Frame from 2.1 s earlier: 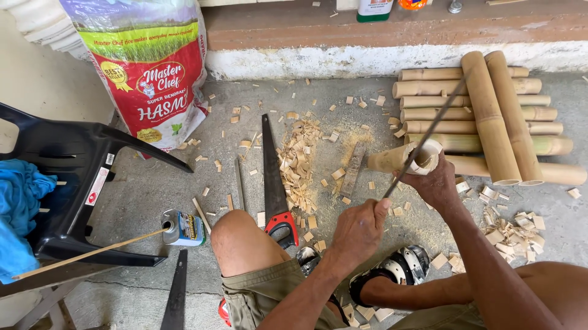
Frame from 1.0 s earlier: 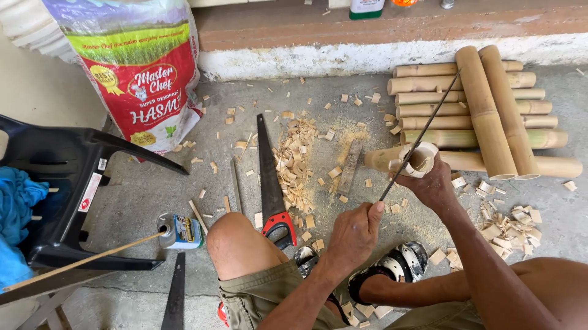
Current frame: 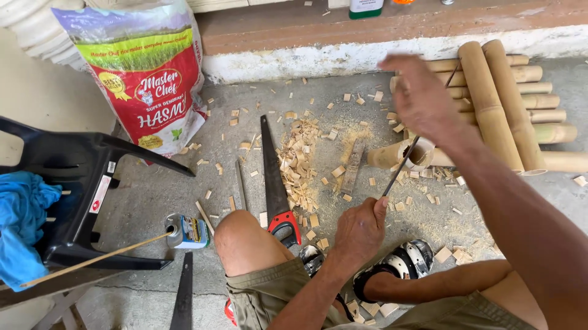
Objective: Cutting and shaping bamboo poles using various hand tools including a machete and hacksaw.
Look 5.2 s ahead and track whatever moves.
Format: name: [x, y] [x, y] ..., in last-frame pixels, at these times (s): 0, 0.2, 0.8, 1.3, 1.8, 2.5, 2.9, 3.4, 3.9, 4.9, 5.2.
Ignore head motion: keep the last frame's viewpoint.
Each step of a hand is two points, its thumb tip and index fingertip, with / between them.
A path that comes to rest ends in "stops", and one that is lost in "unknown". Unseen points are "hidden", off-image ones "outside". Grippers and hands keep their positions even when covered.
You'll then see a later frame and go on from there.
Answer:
machete: [412, 148] [410, 152] [376, 168] [399, 130] [387, 166] [356, 173] [364, 168] [399, 154] [403, 151] [418, 141] [427, 143]
notched bamboo tube: [400, 155] [400, 155] [395, 156] [400, 154] [400, 156] [369, 196] [371, 191] [390, 157] [391, 159] stops
left hand: [386, 201]/[380, 219] [385, 201]/[380, 220] [365, 205]/[383, 226] [401, 180]/[391, 170] [377, 199]/[383, 218] [366, 217]/[359, 220] [363, 217]/[360, 217] [370, 209]/[369, 220] [374, 205]/[373, 217] [379, 206]/[378, 216] [381, 209]/[380, 218]
right hand: [400, 79]/[391, 69] [436, 90]/[440, 71] [401, 174]/[424, 148] [405, 169]/[431, 145] [402, 173]/[421, 155] [379, 223]/[387, 192] [379, 228]/[387, 199] [387, 177]/[409, 150] stops

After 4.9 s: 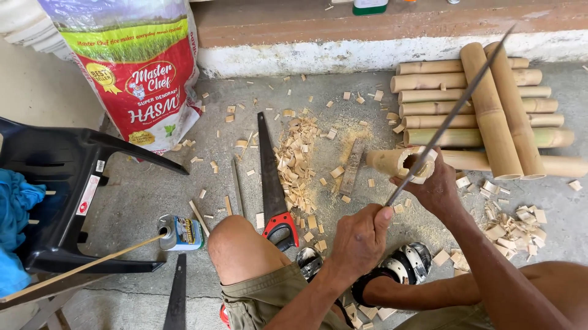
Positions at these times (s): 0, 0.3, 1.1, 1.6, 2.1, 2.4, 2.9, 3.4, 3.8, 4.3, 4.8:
machete: [432, 142] [441, 145] [415, 152] [406, 161] [353, 185] [385, 178] [391, 180] [398, 183] [402, 192] [417, 153] [421, 152]
notched bamboo tube: [399, 162] [401, 163] [400, 161] [398, 163] [415, 158] [412, 160] [413, 157] [415, 158] [409, 163] [400, 162] [401, 162]
left hand: [389, 211]/[386, 220] [392, 214]/[388, 222] [388, 209]/[378, 224] [385, 204]/[383, 225] [344, 208]/[360, 233] [362, 220]/[380, 244] [369, 222]/[383, 249] [373, 224]/[384, 250] [374, 222]/[384, 253] [385, 207]/[380, 219] [388, 205]/[380, 219]
right hand: [392, 181]/[415, 149] [393, 182]/[416, 149] [449, 55]/[451, 42] [428, 169]/[440, 147] [415, 180]/[430, 154] [414, 177]/[435, 152] [411, 174]/[433, 152] [414, 172]/[434, 152] [412, 177]/[432, 155] [393, 179]/[416, 152] [392, 179]/[417, 152]

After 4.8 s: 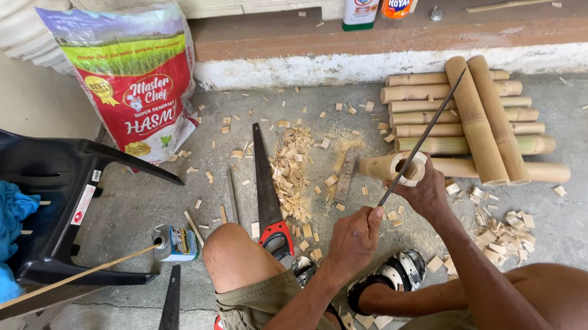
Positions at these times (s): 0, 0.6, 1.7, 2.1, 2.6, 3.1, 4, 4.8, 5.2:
machete: [411, 158] [424, 145] [403, 154] [396, 161] [385, 177] [387, 187] [303, 203] stops
notched bamboo tube: [391, 168] [392, 168] [387, 164] [387, 164] [391, 167] [406, 160] [401, 151] [405, 132] [395, 170]
left hand: [380, 210]/[373, 224] [381, 211]/[380, 222] [377, 210]/[372, 227] [377, 208]/[371, 225] [372, 207]/[381, 232] [364, 226]/[379, 250] [307, 227]/[317, 243] stops
right hand: [385, 185]/[407, 159] [384, 185]/[407, 156] [443, 152]/[441, 137] [375, 91]/[362, 81] [385, 185]/[408, 156] [399, 172]/[424, 149] [401, 165]/[413, 136] [396, 134]/[428, 108] [396, 166]/[384, 169]

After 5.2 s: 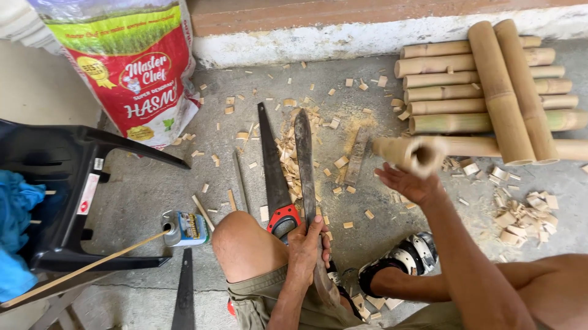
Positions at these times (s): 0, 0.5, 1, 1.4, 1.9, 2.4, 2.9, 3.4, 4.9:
machete: [309, 191] [303, 197] [327, 190] [391, 163] [417, 143] [420, 138] [461, 125] [416, 143] [426, 169]
notched bamboo tube: [407, 153] [426, 126] [422, 120] [416, 128] [416, 137] [417, 138] [414, 140] [416, 142] [430, 148]
left hand: [318, 216]/[324, 232] [315, 220]/[320, 233] [335, 224]/[332, 242] [367, 212]/[372, 225] [391, 199]/[384, 214] [396, 198]/[394, 207] [411, 203]/[407, 204] [390, 194]/[386, 218] [426, 240]/[416, 242]
right hand: [409, 149]/[395, 152] [402, 140]/[418, 121] [405, 132]/[422, 112] [402, 144]/[418, 121] [402, 151]/[432, 121] [403, 152]/[428, 125] [403, 153]/[430, 127] [402, 157]/[428, 129] [417, 165]/[436, 138]

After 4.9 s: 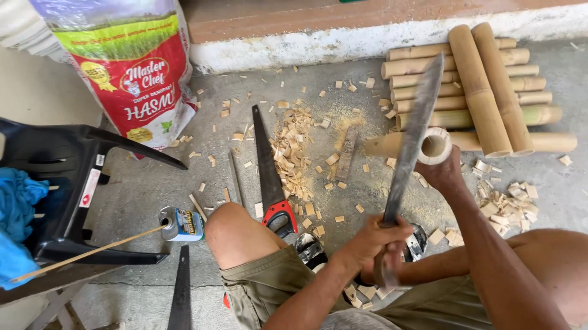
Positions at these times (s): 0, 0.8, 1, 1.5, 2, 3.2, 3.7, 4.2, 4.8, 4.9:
machete: [404, 165] [398, 108] [384, 100] [416, 140] [426, 119] [404, 142] [392, 143] [385, 151] [379, 156] [392, 174]
notched bamboo tube: [411, 147] [408, 160] [408, 156] [411, 144] [403, 141] [404, 146] [411, 140] [413, 140] [409, 136] [406, 142]
left hand: [407, 230]/[399, 233] [396, 161]/[392, 167] [382, 166]/[380, 173] [382, 195]/[380, 208] [385, 190]/[382, 202] [377, 184]/[377, 209] [373, 200]/[383, 215] [366, 200]/[379, 224] [363, 205]/[375, 229] [368, 206]/[376, 234]
right hand: [400, 163]/[415, 138] [392, 178]/[405, 143] [395, 174]/[408, 142] [405, 158]/[414, 144] [391, 156]/[405, 140] [390, 159]/[402, 143] [404, 156]/[415, 140] [410, 153]/[417, 138] stops

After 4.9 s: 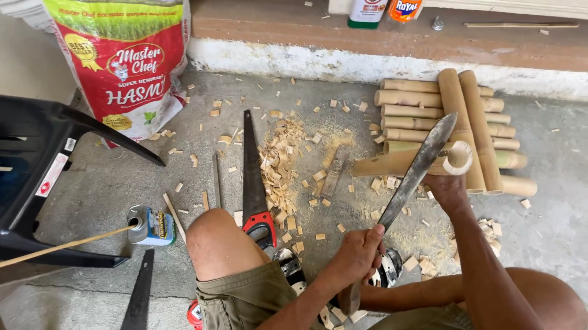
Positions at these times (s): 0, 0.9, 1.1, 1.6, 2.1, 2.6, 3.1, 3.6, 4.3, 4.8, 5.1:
machete: [402, 192] [401, 195] [386, 163] [406, 184] [441, 149] [448, 141] [451, 141] [445, 138] [424, 153] [411, 160] [395, 158]
notched bamboo tube: [412, 161] [412, 159] [415, 155] [418, 157] [410, 161] [409, 162] [409, 163] [407, 158] [410, 165] [410, 165] [397, 152]
left hand: [376, 222]/[380, 252] [376, 226]/[377, 256] [372, 218]/[379, 243] [374, 231]/[370, 249] [400, 206]/[391, 218] [399, 207]/[391, 219] [401, 207]/[393, 219] [401, 205]/[393, 216] [392, 200]/[378, 216] [387, 198]/[375, 215] [394, 201]/[380, 213]
right hand: [413, 174]/[421, 159] [417, 166]/[423, 155] [409, 169]/[415, 158] [408, 170]/[421, 154] [395, 173]/[411, 158] [393, 174]/[408, 161] [392, 176]/[406, 162] [390, 176]/[405, 161] [457, 145]/[462, 130] [451, 90]/[464, 63] [389, 174]/[409, 141]

